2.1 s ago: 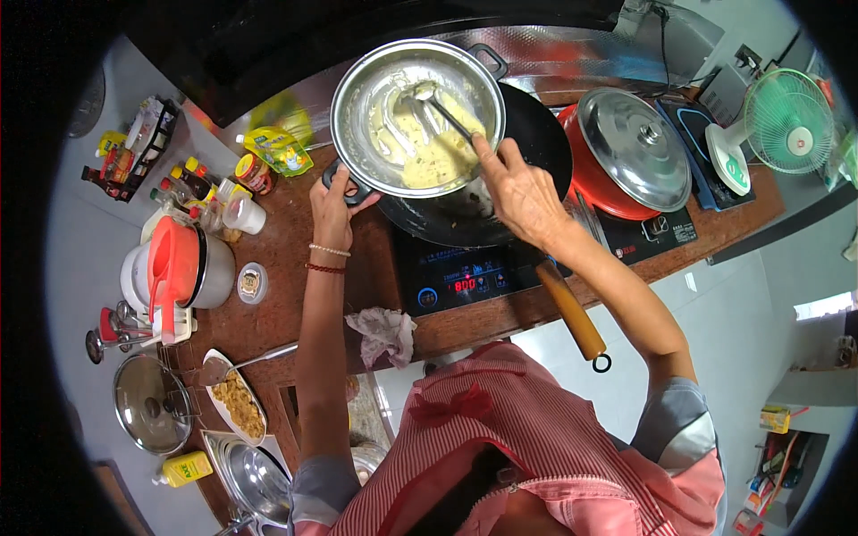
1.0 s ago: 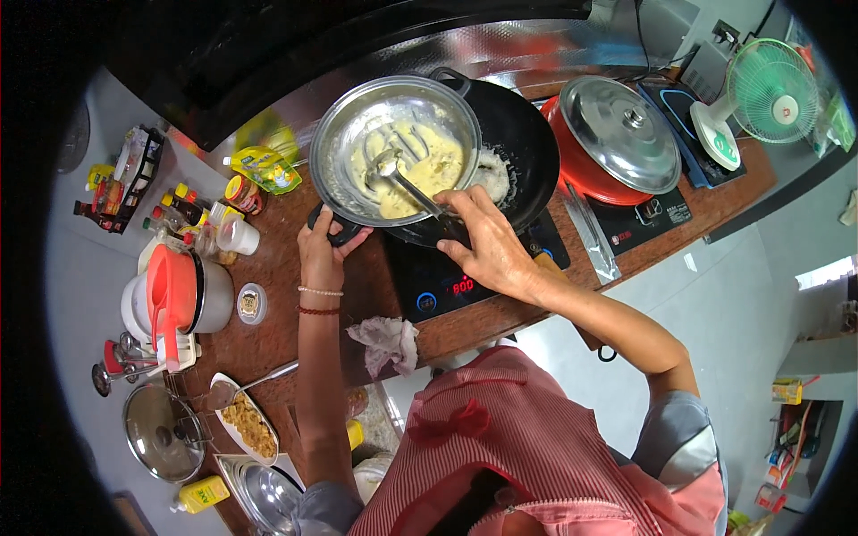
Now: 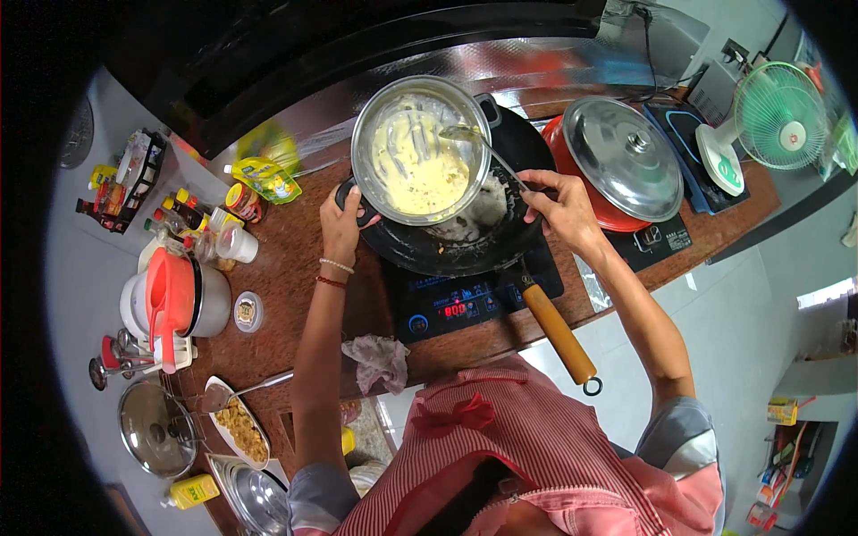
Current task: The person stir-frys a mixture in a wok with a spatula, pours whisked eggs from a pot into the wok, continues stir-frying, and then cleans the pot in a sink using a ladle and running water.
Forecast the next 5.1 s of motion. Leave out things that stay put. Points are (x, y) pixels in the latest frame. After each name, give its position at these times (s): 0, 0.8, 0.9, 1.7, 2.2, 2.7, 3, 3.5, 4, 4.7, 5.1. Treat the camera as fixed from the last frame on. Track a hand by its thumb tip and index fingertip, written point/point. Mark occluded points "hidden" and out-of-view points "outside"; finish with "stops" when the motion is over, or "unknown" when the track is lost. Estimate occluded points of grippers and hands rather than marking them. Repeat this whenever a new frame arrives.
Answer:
steel pot with black handles: (421, 150) (440, 145) (441, 146) (435, 136) (422, 139) (413, 150) (425, 155) (445, 154) (457, 135) (435, 129) (425, 124)
metal ladle with dark handle: (493, 153) (501, 162) (499, 161) (496, 165) (491, 167) (482, 175) (481, 177) (490, 178) (501, 163) (475, 164) (474, 143)
left hand: (356, 185)/(364, 189) (374, 176)/(378, 174) (376, 176)/(378, 174) (374, 163)/(375, 160) (361, 168)/(359, 162) (350, 183)/(350, 176) (360, 189)/(359, 182) (376, 185)/(369, 173) (389, 166)/(381, 155) (370, 158)/(364, 145) (359, 158)/(353, 147)
right hand: (527, 195)/(520, 181) (532, 204)/(526, 191) (531, 205)/(524, 192) (526, 208)/(521, 193) (521, 208)/(514, 195) (515, 213)/(507, 200) (516, 217)/(509, 204) (524, 217)/(518, 201) (532, 204)/(526, 185) (500, 194)/(495, 177) (501, 178)/(495, 160)

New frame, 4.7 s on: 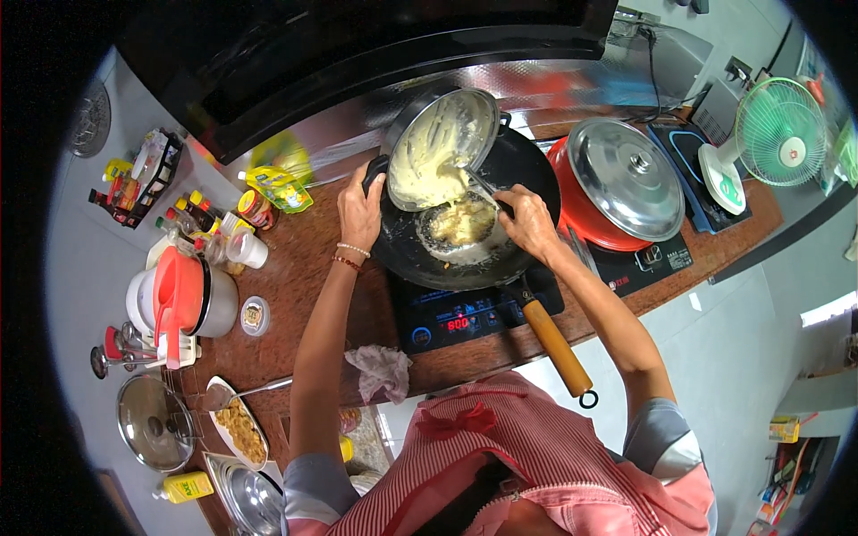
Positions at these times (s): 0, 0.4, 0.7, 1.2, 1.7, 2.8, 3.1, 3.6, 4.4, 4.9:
steel pot with black handles: (442, 149) (434, 144) (433, 138) (438, 140) (443, 143) (433, 142) (439, 139) (441, 140) (471, 156) (466, 171)
metal ladle with dark handle: (480, 184) (480, 164) (453, 151) (444, 175) (481, 126) (469, 188) (471, 186) (474, 189) (503, 197) (482, 203)
left hand: (380, 174)/(374, 162) (369, 174)/(364, 162) (363, 173)/(361, 163) (364, 175)/(362, 165) (370, 173)/(367, 162) (366, 175)/(362, 162) (371, 174)/(365, 160) (373, 176)/(367, 160) (399, 187)/(392, 169) (388, 207)/(382, 186)
right hand: (504, 213)/(499, 197) (504, 197)/(499, 180) (486, 197)/(477, 175) (493, 207)/(477, 188) (513, 178)/(505, 157) (510, 217)/(497, 200) (510, 215)/(496, 198) (519, 215)/(502, 199) (545, 224)/(532, 208) (530, 237)/(512, 220)

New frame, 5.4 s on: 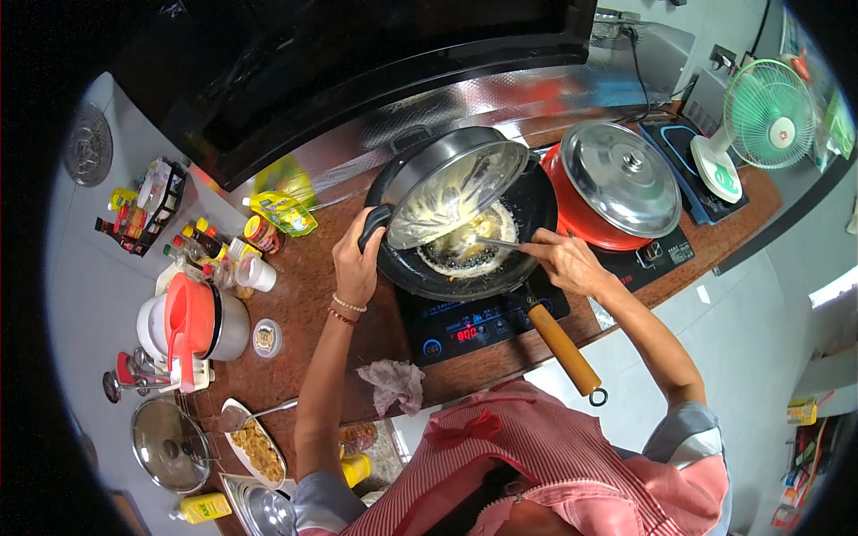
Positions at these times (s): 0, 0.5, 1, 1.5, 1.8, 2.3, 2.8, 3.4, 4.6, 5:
steel pot with black handles: (456, 186) (451, 189) (452, 185) (453, 184) (453, 184) (455, 184) (436, 166) (440, 169) (444, 174) (472, 182)
metal ladle with dark handle: (492, 241) (486, 236) (504, 210) (481, 224) (479, 212) (499, 220) (505, 188) (480, 171) (492, 196) (494, 211)
left hand: (380, 229)/(372, 210) (379, 231)/(370, 213) (379, 229)/(370, 210) (381, 228)/(371, 208) (380, 227)/(372, 208) (385, 226)/(375, 208) (364, 216)/(359, 201) (367, 218)/(364, 205) (370, 220)/(363, 205) (395, 226)/(387, 206)
right hand: (546, 260)/(526, 249) (543, 263)/(522, 249) (544, 241)/(528, 223) (529, 249)/(511, 234) (528, 243)/(508, 226) (543, 248)/(524, 227) (536, 227)/(522, 204) (529, 223)/(515, 199) (540, 239)/(524, 221) (533, 244)/(519, 227)

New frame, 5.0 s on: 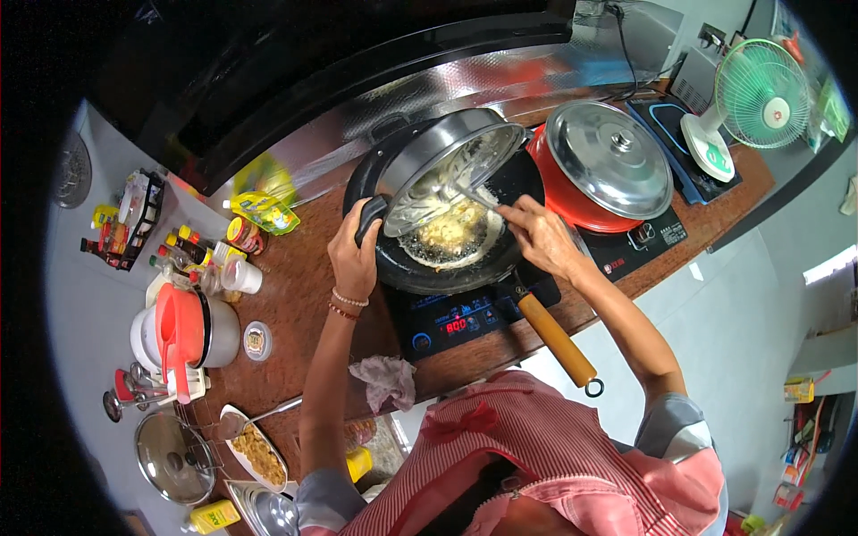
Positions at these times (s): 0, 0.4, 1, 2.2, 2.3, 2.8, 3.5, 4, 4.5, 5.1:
steel pot with black handles: (450, 170) (446, 164) (449, 166) (433, 165) (417, 161) (303, 206) (298, 318) (299, 318) (292, 319) (292, 319)
metal ladle with dark handle: (476, 198) (472, 204) (484, 200) (497, 216) (499, 208) (504, 210) (496, 210) (466, 199) (492, 189) (476, 195)
left hand: (373, 221)/(363, 201) (370, 216)/(360, 197) (375, 214)/(365, 194) (360, 215)/(346, 197) (351, 213)/(337, 196) (266, 284)/(273, 279) (293, 369)/(300, 361) (304, 381)/(315, 373) (422, 347)/(440, 343) (550, 307)/(570, 312)
right hand: (518, 231)/(503, 214) (522, 236)/(504, 217) (534, 234)/(517, 217) (541, 246)/(525, 227) (544, 241)/(529, 223) (537, 229)/(532, 221) (535, 211)/(531, 201) (495, 195)/(494, 189) (522, 184)/(520, 187) (499, 194)/(504, 197)

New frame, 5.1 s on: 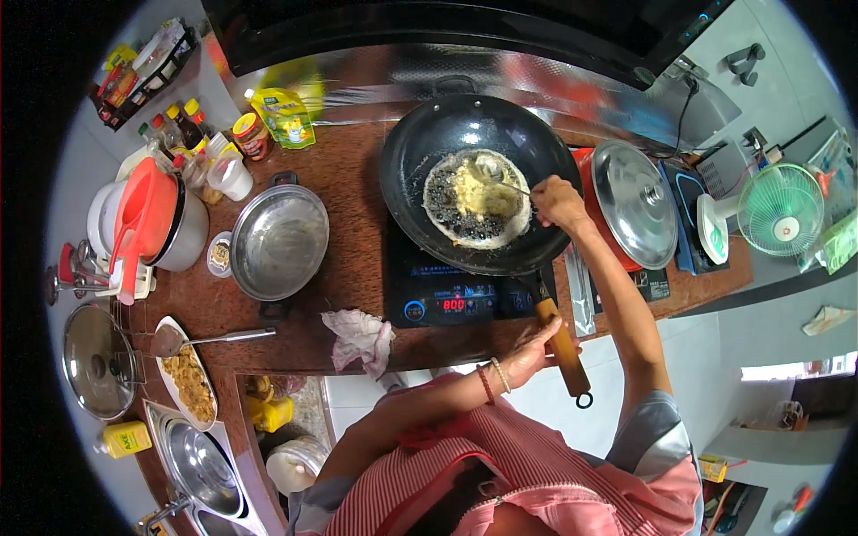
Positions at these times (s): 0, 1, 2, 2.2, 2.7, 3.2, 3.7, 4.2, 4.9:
metal ladle with dark handle: (511, 186) (532, 187) (530, 176) (528, 192) (533, 176) (521, 164) (521, 166) (519, 174) (501, 197)
right hand: (534, 194)/(534, 198) (569, 217)/(565, 198) (559, 200)/(560, 189) (563, 209)/(562, 199) (558, 199)/(559, 187) (543, 185)/(542, 173) (549, 189)/(550, 175) (544, 202)/(540, 190) (531, 228)/(527, 218)

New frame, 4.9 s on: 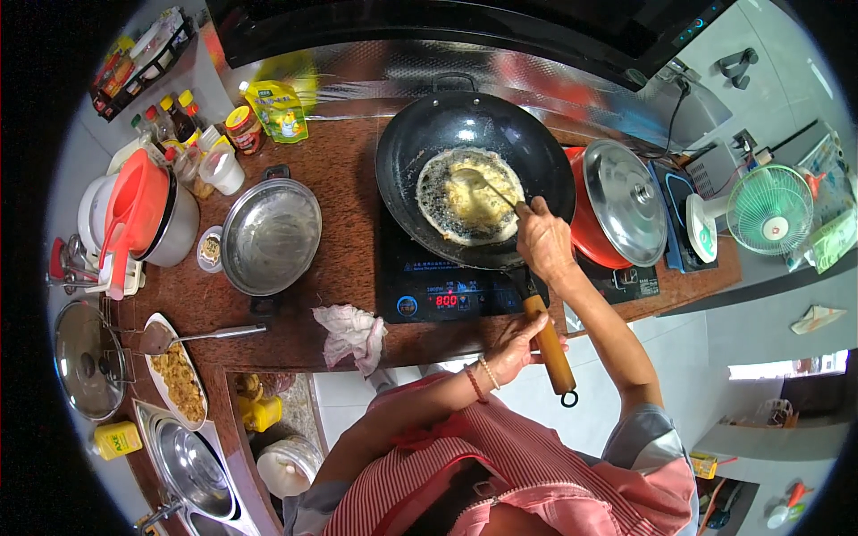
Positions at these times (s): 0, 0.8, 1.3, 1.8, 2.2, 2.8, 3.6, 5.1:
metal ladle with dark handle: (496, 193) (499, 225) (519, 190) (539, 198) (518, 194) (509, 153) (491, 145) (531, 180)
left hand: (542, 313)/(552, 322) (539, 311)/(551, 322) (494, 352)/(482, 310) (515, 322)/(515, 320) (535, 316)/(544, 330) (534, 317)/(542, 331) stops
right hand: (525, 224)/(521, 214) (538, 233)/(534, 232) (559, 229)/(555, 209) (583, 228)/(577, 208) (564, 197)/(548, 181) (546, 158)/(536, 144) (529, 143)/(525, 133) (561, 178)/(565, 174)

